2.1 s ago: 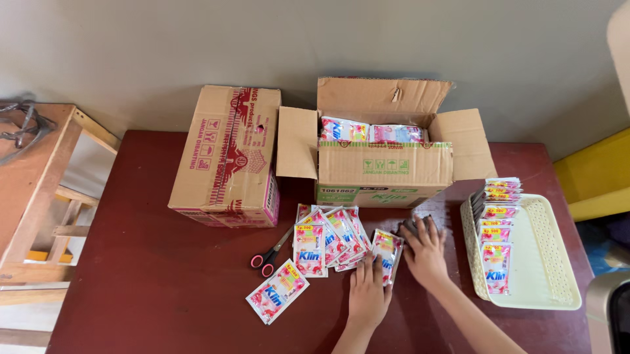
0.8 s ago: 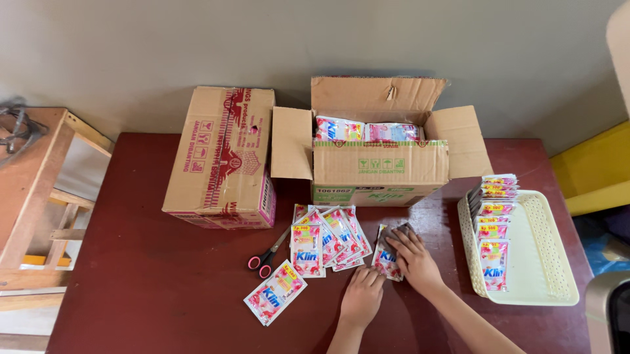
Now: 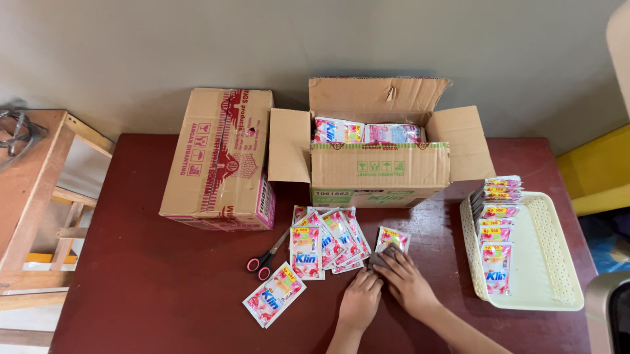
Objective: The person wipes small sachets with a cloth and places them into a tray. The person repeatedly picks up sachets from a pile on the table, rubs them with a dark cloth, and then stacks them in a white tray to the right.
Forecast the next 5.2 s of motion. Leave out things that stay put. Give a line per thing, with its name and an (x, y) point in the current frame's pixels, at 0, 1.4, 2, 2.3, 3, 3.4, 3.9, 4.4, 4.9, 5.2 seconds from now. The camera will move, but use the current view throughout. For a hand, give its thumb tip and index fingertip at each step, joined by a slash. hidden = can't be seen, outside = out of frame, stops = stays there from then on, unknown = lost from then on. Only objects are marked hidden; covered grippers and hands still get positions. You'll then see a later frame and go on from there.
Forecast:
dark brown cloth: (386, 259) (400, 239) (393, 244) (390, 246) (390, 236) (390, 235) (392, 232) (392, 233) (393, 234) (387, 251)
right hand: (390, 283)/(376, 265) (400, 257)/(391, 237) (393, 266)/(384, 245) (394, 266)/(381, 245) (389, 254)/(378, 234) (391, 250)/(380, 232) (393, 248)/(382, 231) (396, 251)/(384, 234) (395, 252)/(384, 234) (390, 277)/(377, 257)

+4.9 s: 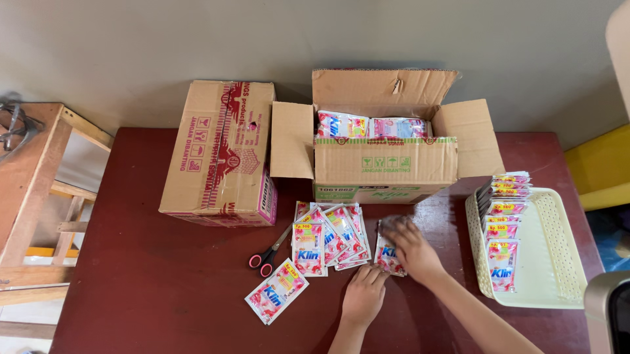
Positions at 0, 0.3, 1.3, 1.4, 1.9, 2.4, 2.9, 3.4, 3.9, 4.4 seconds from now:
dark brown cloth: (396, 229) (390, 247) (392, 241) (388, 250) (424, 230) (432, 237) stops
pink and white Klin sachet: (392, 248) (392, 245) (392, 245) (392, 245) (389, 249) (385, 249) (451, 251) (493, 260) (491, 258) (490, 256)
left hand: (382, 284)/(386, 273) (382, 283)/(385, 273) (383, 283)/(385, 273) (382, 285)/(384, 275) (383, 283)/(383, 273) (393, 266)/(383, 225) (448, 251)/(442, 228) (497, 285)/(481, 243) (495, 285)/(480, 246) (492, 281)/(483, 248)
right hand: (397, 247)/(386, 229) (392, 272)/(379, 252) (390, 262)/(379, 245) (390, 274)/(378, 256) (415, 242)/(411, 223) (425, 270)/(422, 251) (460, 259)/(457, 244) (499, 267)/(499, 258) (498, 269)/(509, 246) (497, 259)/(513, 233)

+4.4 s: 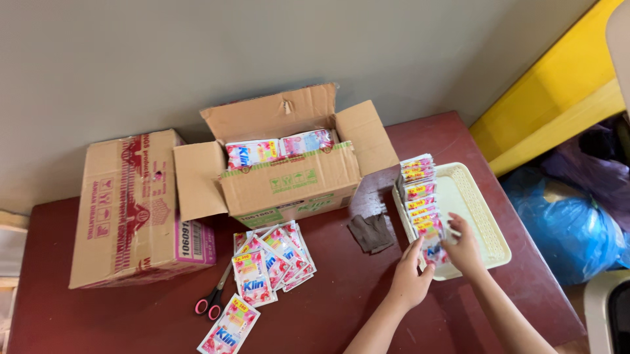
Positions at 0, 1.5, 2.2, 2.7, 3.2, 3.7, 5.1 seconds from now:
dark brown cloth: (371, 233) (371, 233) (373, 234) (343, 256) (344, 258) (341, 257) (343, 243)
pink and white Klin sachet: (432, 240) (451, 246) stops
pink and white Klin sachet: (229, 327) (298, 286) (334, 268) (339, 260) (340, 257) stops
left hand: (433, 265)/(420, 235) (339, 266)/(320, 251) (342, 286)/(340, 269) (340, 290)/(326, 257) (338, 284)/(323, 252) (339, 283)/(321, 253) (342, 275)/(322, 251)
right hand: (442, 241)/(450, 213) (333, 265)/(333, 251) (366, 245)/(359, 227) (346, 282)/(333, 262) (347, 284)/(335, 269) (345, 284)/(331, 264) (346, 263)/(333, 243)

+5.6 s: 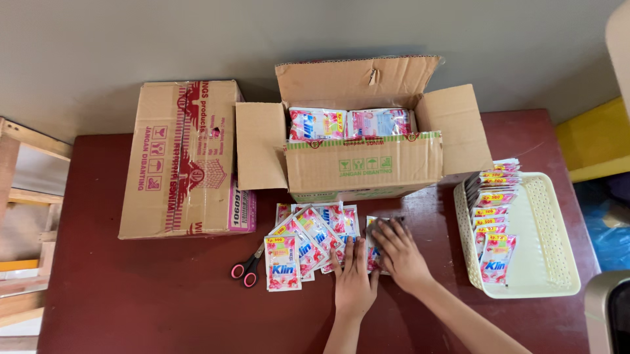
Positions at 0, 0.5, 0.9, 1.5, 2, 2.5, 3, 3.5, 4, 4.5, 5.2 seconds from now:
dark brown cloth: (389, 235) (383, 234) (390, 226) (378, 237) (381, 234) (388, 229) (399, 226) (391, 227) (379, 239) (381, 234) (382, 252)
right hand: (383, 253)/(375, 230) (381, 252)/(372, 229) (386, 241)/(378, 220) (374, 256)/(369, 232) (374, 252)/(370, 228) (379, 247)/(375, 223) (390, 238)/(386, 215) (387, 239)/(380, 220) (379, 262)/(369, 242) (377, 259)/(370, 237) (381, 280)/(368, 259)

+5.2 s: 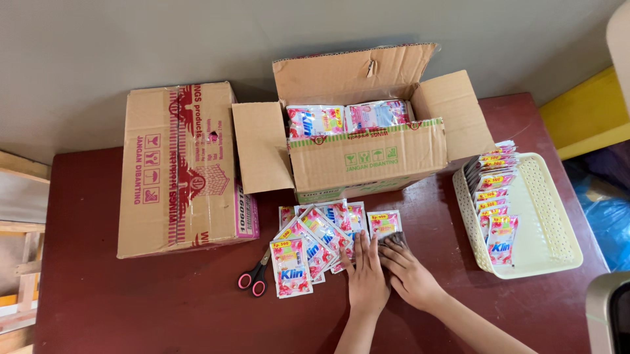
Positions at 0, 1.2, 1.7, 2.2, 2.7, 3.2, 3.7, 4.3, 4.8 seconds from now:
dark brown cloth: (392, 248) (387, 235) (426, 213) (423, 217) stops
pink and white Klin sachet: (387, 238) (387, 238) (391, 241) (398, 253) (505, 239) (493, 238) (490, 234) (504, 241) (504, 241)
pink and white Klin sachet: (291, 267) (291, 267) (291, 267) (291, 267) (291, 267) (291, 267) (291, 267) (291, 267) (316, 261)
left hand: (380, 272)/(372, 237) (380, 271)/(372, 237) (389, 262)/(378, 241) (400, 276)/(386, 241) (398, 270)/(381, 240) (397, 270)/(382, 241) (397, 270)/(380, 242) (372, 264)/(357, 240) (363, 264)/(338, 240)
right hand: (393, 276)/(378, 256) (388, 258)/(377, 238) (415, 233)/(413, 213) (407, 254)/(403, 236) (524, 236)/(519, 227) (504, 243)/(517, 224) (491, 251)/(514, 214) (465, 237)/(481, 207) (419, 242)/(416, 216)

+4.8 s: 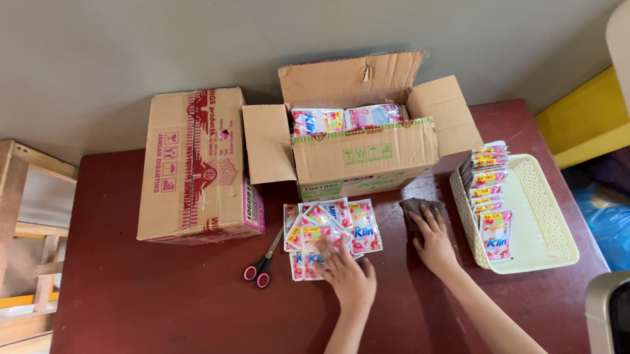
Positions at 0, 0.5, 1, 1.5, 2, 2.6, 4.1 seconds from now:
dark brown cloth: (423, 215) (420, 216) (387, 238) (390, 228) (398, 222) (388, 224) (393, 234)
pink and white Klin sachet: (318, 253) (376, 237) (387, 231) (389, 235) (390, 237) (389, 236) (394, 237)
left hand: (363, 259)/(338, 235) (400, 267)/(390, 238) (386, 265)/(371, 246) (392, 262)/(369, 231) (390, 262)/(370, 232) (388, 266)/(377, 244) (388, 264)/(370, 230)
right hand: (417, 239)/(412, 213) (424, 231)/(418, 211) (398, 262)/(386, 241) (389, 245)/(382, 224) (397, 241)/(388, 220) (387, 242)/(379, 222) (395, 257)/(385, 233)

